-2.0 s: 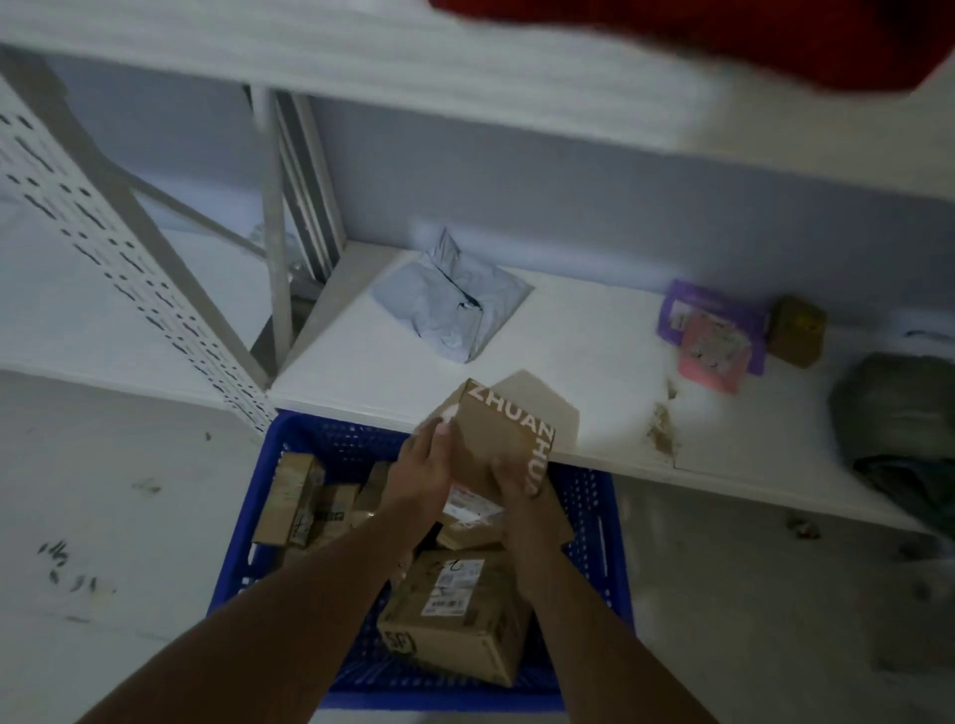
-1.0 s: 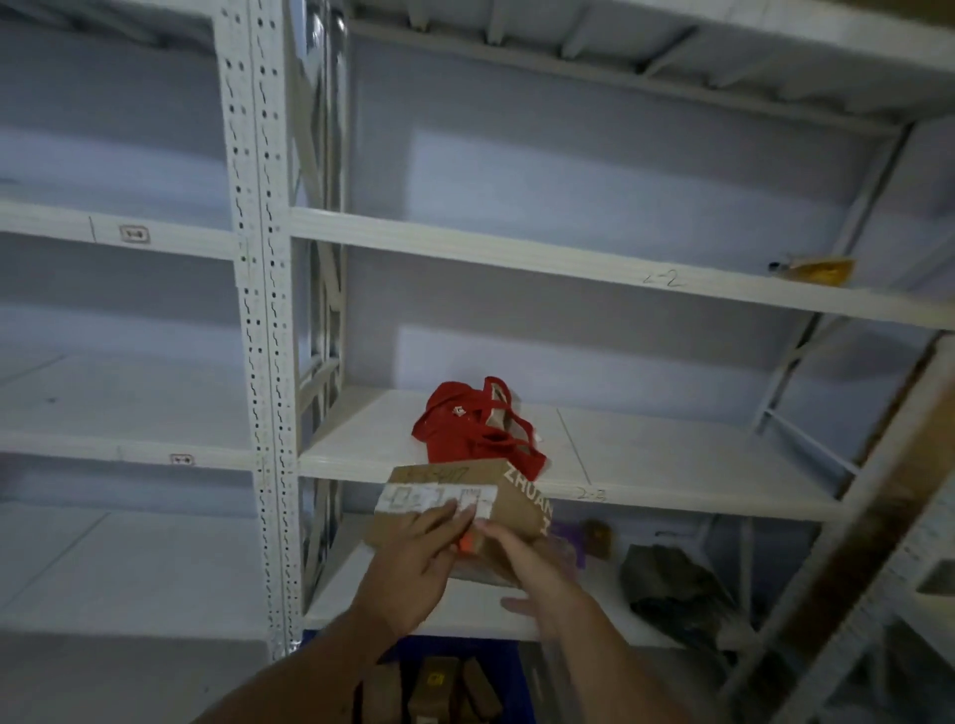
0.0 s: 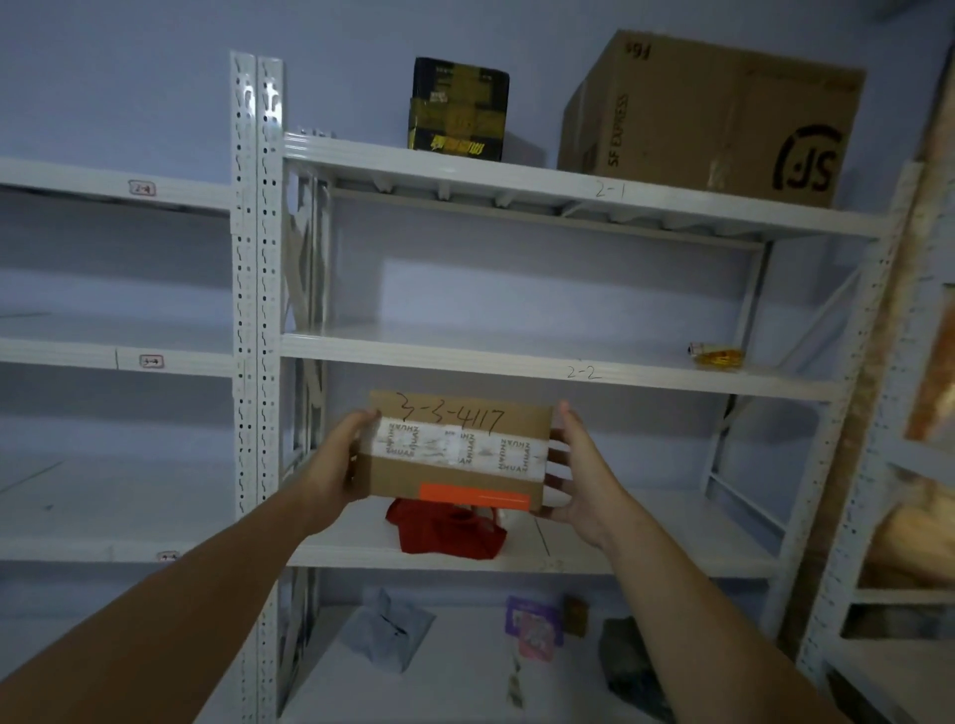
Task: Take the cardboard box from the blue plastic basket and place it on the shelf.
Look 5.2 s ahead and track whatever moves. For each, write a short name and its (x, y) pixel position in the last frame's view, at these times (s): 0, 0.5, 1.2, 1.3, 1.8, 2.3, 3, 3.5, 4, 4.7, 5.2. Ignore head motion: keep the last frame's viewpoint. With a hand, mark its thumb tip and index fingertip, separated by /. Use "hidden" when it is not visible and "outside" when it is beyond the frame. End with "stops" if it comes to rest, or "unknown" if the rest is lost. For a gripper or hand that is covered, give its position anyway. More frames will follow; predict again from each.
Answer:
ZHUAN cardboard box with orange patch: (458, 451) (427, 455) (437, 470) (428, 472) (436, 485) (437, 469) (473, 432) (558, 424) (649, 438) outside hidden
left hand: (375, 412)/(391, 426) (361, 391)/(374, 409) (353, 384)/(371, 412) (369, 402)/(373, 418) (360, 388)/(362, 416) (381, 438)/(379, 427) (426, 444)/(393, 431) (479, 433)/(446, 414) (582, 438)/(588, 429) outside unknown
right hand: (555, 405)/(530, 436) (522, 413)/(506, 434) (517, 479)/(520, 426) (515, 454)/(515, 430) (542, 416)/(524, 437) (519, 449)/(531, 423) (501, 442)/(513, 459) (565, 448)/(612, 441) (674, 464)/(691, 444) outside unknown

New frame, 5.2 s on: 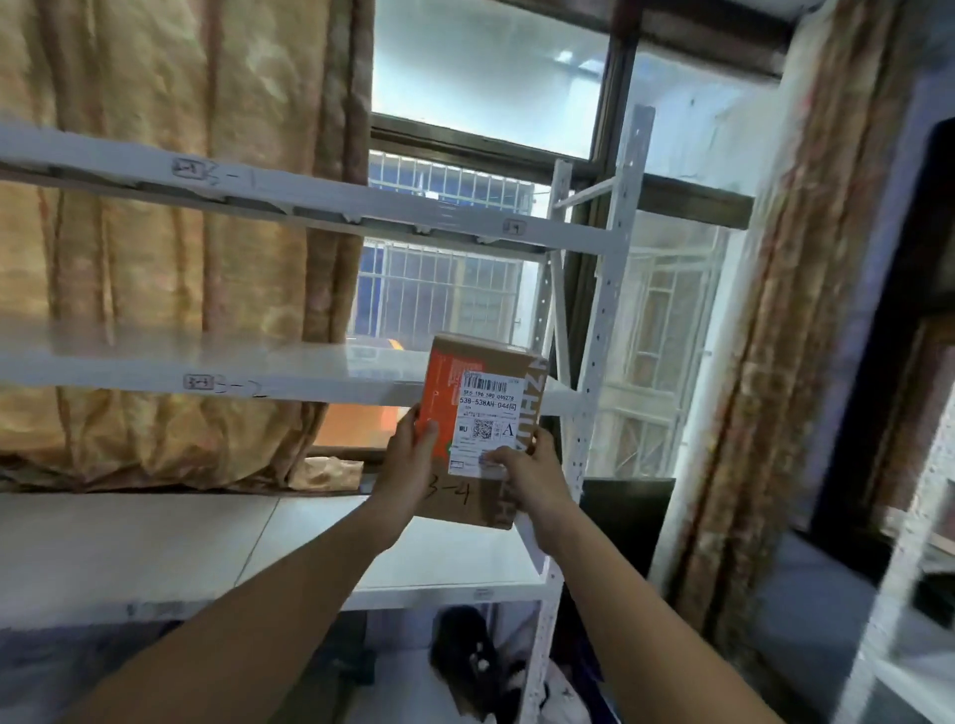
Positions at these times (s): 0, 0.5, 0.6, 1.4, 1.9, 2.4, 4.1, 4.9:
ZHUAN cardboard box with orange patch: (475, 433) (523, 377) (517, 361) (480, 322) (469, 320) (457, 321) hidden hidden
left hand: (432, 416)/(434, 402) (485, 366)/(491, 364) (483, 347)/(485, 350) (464, 345)/(454, 325) (451, 344)/(438, 326) (275, 364)/(257, 361) unknown
right hand: (488, 452)/(509, 428) (526, 399)/(542, 379) (522, 384)/(534, 366) (488, 342)/(492, 327) (470, 346)/(475, 330) (337, 332)/(353, 330) unknown

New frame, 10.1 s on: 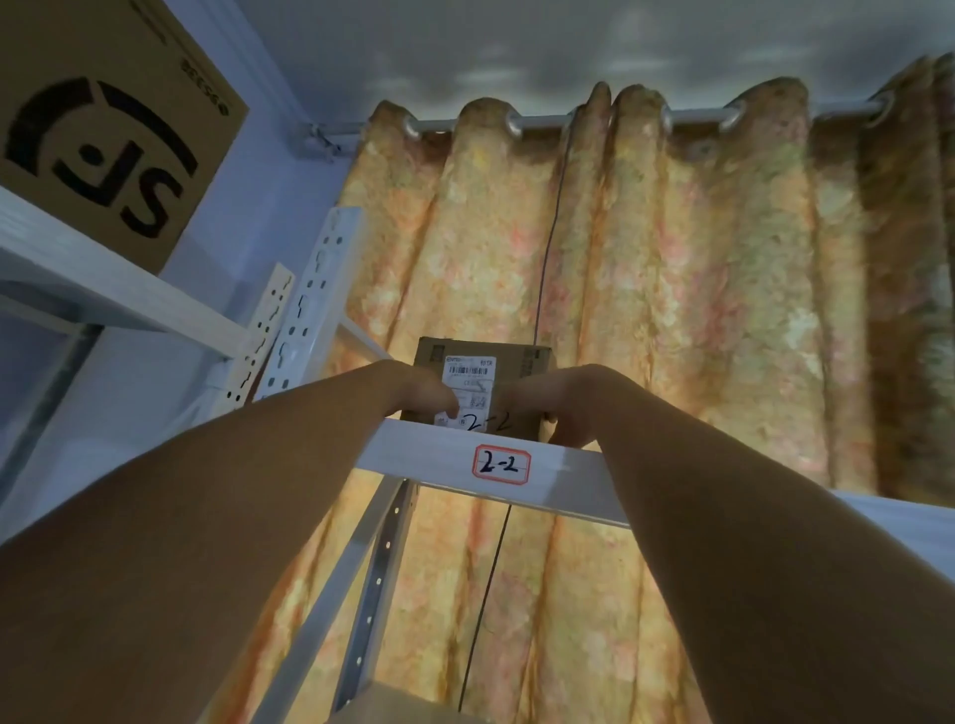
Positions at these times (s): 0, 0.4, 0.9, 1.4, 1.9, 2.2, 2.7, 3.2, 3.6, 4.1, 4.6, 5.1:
cardboard box marked 2-2: (479, 388) (472, 390) (596, 364) stops
left hand: (452, 412)/(447, 409) (445, 402)/(443, 411) (245, 392)/(187, 389) unknown
right hand: (486, 423)/(496, 424) (523, 406)/(524, 407) (418, 329)/(437, 355) unknown

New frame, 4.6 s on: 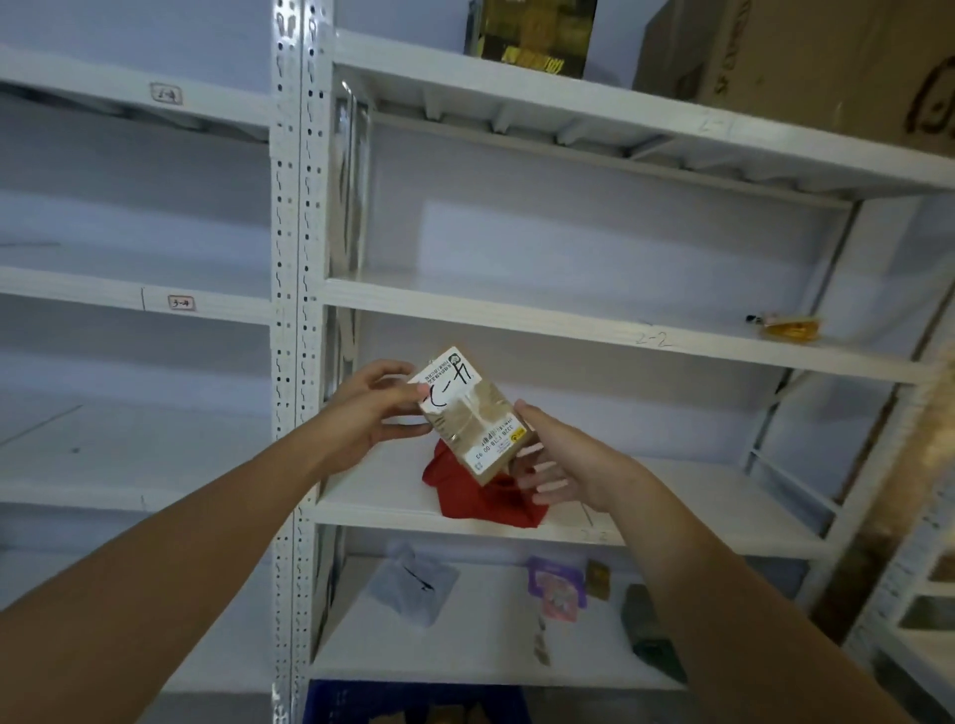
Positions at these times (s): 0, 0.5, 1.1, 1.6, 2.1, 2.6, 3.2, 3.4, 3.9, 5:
small cardboard box marked 4-2: (470, 415) (513, 382) (530, 399) (529, 398) (525, 379) (573, 346) (758, 395) (856, 434) outside outside
left hand: (428, 395)/(418, 379) (435, 333)/(459, 360) (505, 404)/(485, 346) (474, 368)/(508, 403) (514, 401)/(465, 367) (498, 359)/(521, 341) (702, 415)/(728, 374) (785, 466)/(819, 399) outside outside
right hand: (515, 400)/(505, 447) (565, 435)/(572, 372) (575, 398)/(573, 400) (592, 439)/(586, 365) (565, 358)/(550, 387) (571, 350)/(587, 321) (748, 412)/(736, 358) (835, 479)/(831, 391) outside outside

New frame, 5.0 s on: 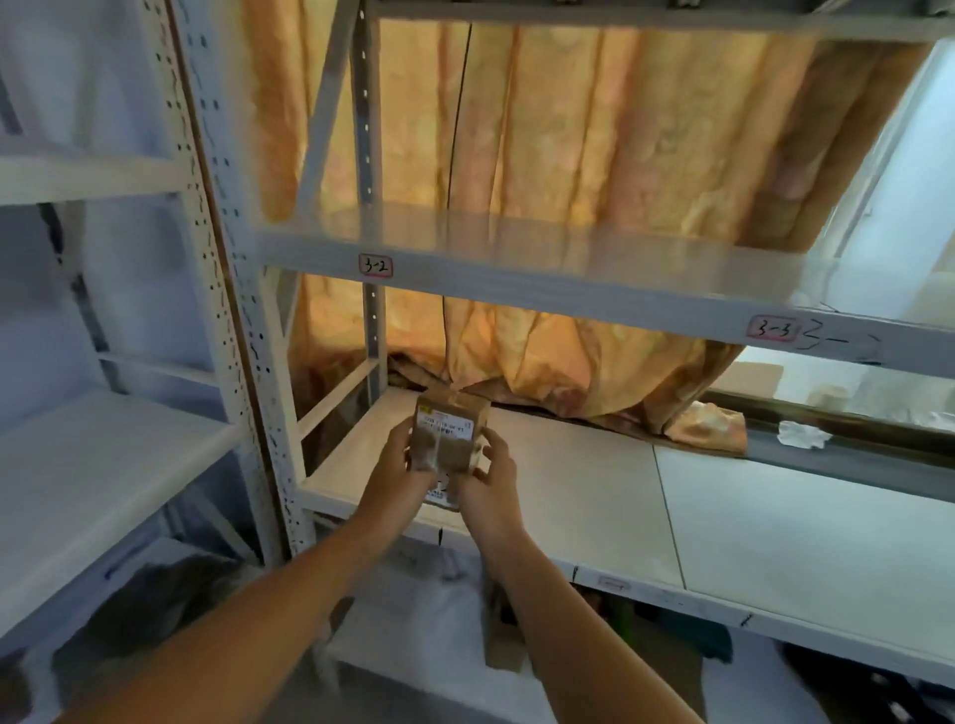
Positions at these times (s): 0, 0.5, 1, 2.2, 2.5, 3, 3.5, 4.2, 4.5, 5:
small cardboard box marked 4-2: (448, 445) (418, 393) (419, 387) (351, 450) hidden hidden hidden hidden hidden hidden
left hand: (439, 469)/(427, 418) (411, 407)/(403, 386) (411, 402)/(407, 382) outside unknown
right hand: (441, 481)/(465, 426) (418, 411)/(435, 387) (415, 414)/(432, 383) outside/(58, 600) outside unknown

